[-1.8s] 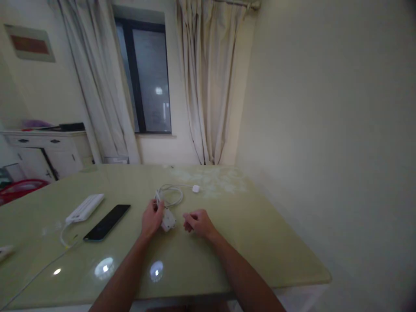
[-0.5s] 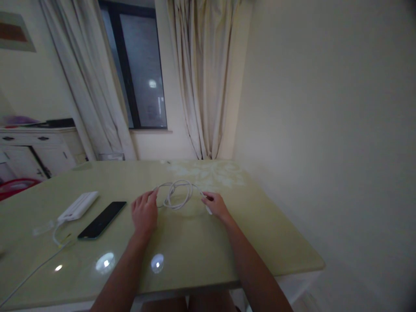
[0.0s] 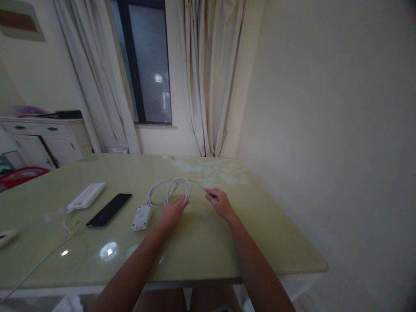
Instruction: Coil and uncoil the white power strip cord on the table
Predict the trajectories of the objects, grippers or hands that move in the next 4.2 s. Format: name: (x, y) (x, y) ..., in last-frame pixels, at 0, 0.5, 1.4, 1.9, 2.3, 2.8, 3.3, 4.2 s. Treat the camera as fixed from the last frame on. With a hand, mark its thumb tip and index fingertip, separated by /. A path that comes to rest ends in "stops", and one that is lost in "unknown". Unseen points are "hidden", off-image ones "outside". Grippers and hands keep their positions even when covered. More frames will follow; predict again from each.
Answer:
left hand: (185, 203)/(186, 202) (193, 214)/(194, 213) (188, 200)/(181, 189) (185, 196)/(169, 184) (188, 203)/(182, 190) (192, 208)/(193, 196) (195, 219)/(191, 191) (167, 194)/(165, 184)
right hand: (206, 196)/(202, 189) (206, 196)/(201, 190) (204, 193)/(204, 191) (201, 197)/(201, 194) (204, 193)/(203, 191) (204, 194)/(204, 191) (210, 189)/(212, 187) (206, 193)/(205, 190)

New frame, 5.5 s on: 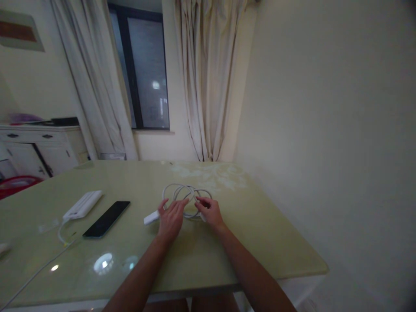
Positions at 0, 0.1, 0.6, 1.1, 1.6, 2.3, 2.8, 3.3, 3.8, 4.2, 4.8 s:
white power strip with cord: (153, 218) (156, 217) (161, 215) (169, 212) (171, 214) (168, 211) (186, 209) (197, 194) (229, 238) (218, 242) (220, 254)
left hand: (179, 207)/(189, 200) (182, 208)/(191, 200) (200, 216)/(200, 199) (194, 215)/(202, 203) (193, 221)/(201, 219) (194, 209)/(193, 196) (192, 214)/(189, 203) (162, 193)/(154, 192) (147, 197)/(138, 196) (143, 201)/(135, 197) (150, 200)/(149, 198)
right hand: (195, 202)/(195, 197) (195, 201)/(195, 197) (199, 203)/(194, 195) (200, 200)/(198, 193) (200, 201)/(197, 194) (197, 200)/(197, 196) (211, 191)/(210, 191) unknown

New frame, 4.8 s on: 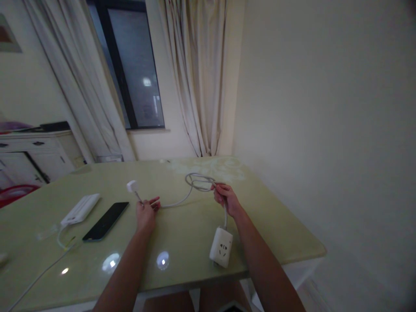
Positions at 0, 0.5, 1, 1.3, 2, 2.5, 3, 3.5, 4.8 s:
white power strip with cord: (222, 247) (223, 246) (225, 249) (229, 257) (218, 242) (215, 254) (218, 220) (219, 231) (219, 249)
left hand: (148, 200)/(148, 198) (158, 198)/(159, 196) (161, 201)/(159, 197) (171, 198)/(174, 189) (176, 199)/(177, 198) (172, 198)/(173, 194) (167, 195)/(168, 198) (182, 203)/(181, 198) (183, 209)/(186, 198)
right hand: (216, 186)/(212, 189) (217, 185)/(213, 188) (213, 189)/(210, 193) (204, 197)/(201, 203) (204, 191)/(206, 192) (206, 194)/(205, 193) (224, 185)/(221, 185) (213, 191)/(208, 182) (197, 202)/(194, 196)

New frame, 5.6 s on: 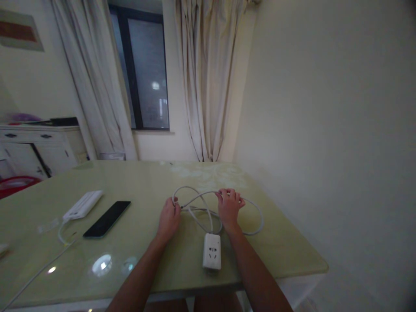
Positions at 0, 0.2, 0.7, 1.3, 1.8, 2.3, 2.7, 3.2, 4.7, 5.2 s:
white power strip with cord: (212, 251) (211, 252) (207, 253) (208, 254) (192, 233) (183, 208) (180, 207) (175, 204) (173, 203) (177, 203)
left hand: (177, 203)/(178, 202) (176, 205)/(177, 199) (169, 203)/(167, 192) (184, 205)/(183, 196) (164, 195)/(162, 198) (147, 197)/(149, 200) (141, 200)/(145, 200) (135, 202)/(140, 202) (143, 203)/(144, 203) (168, 207)/(169, 198)
right hand: (220, 192)/(220, 192) (229, 190)/(228, 192) (232, 190)/(227, 194) (220, 192)/(216, 196) (219, 193)/(216, 199) (216, 195)/(213, 200) (214, 197)/(211, 202) (213, 197)/(210, 202) (212, 200)/(209, 204) (211, 200)/(208, 205)

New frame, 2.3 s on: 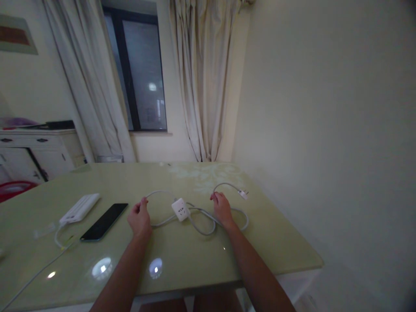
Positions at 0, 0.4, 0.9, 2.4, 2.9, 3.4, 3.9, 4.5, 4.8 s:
white power strip with cord: (181, 209) (177, 207) (173, 205) (171, 203) (174, 204) (175, 197) stops
left hand: (144, 198)/(147, 201) (138, 201)/(142, 201) (132, 203)/(137, 204) (141, 205)/(141, 205) (166, 207)/(166, 199) (175, 212)/(176, 202) (176, 213)/(179, 208) (183, 210)/(186, 205) (182, 213)/(184, 202)
right hand: (213, 195)/(210, 200) (211, 196)/(208, 201) (210, 197)/(207, 202) (210, 200)/(207, 204) (208, 200)/(206, 204) (208, 200)/(207, 206) (207, 197)/(207, 206) (202, 203)/(201, 209) (205, 200)/(203, 206)

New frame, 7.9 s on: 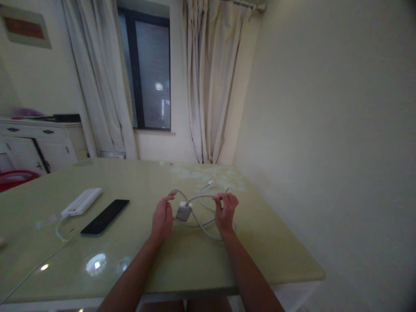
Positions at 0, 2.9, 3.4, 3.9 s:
white power strip with cord: (184, 211) (232, 203) (267, 167) (239, 154)
left hand: (169, 203)/(175, 199) (146, 181)/(144, 179) (162, 220)/(164, 216) (158, 191)/(160, 200)

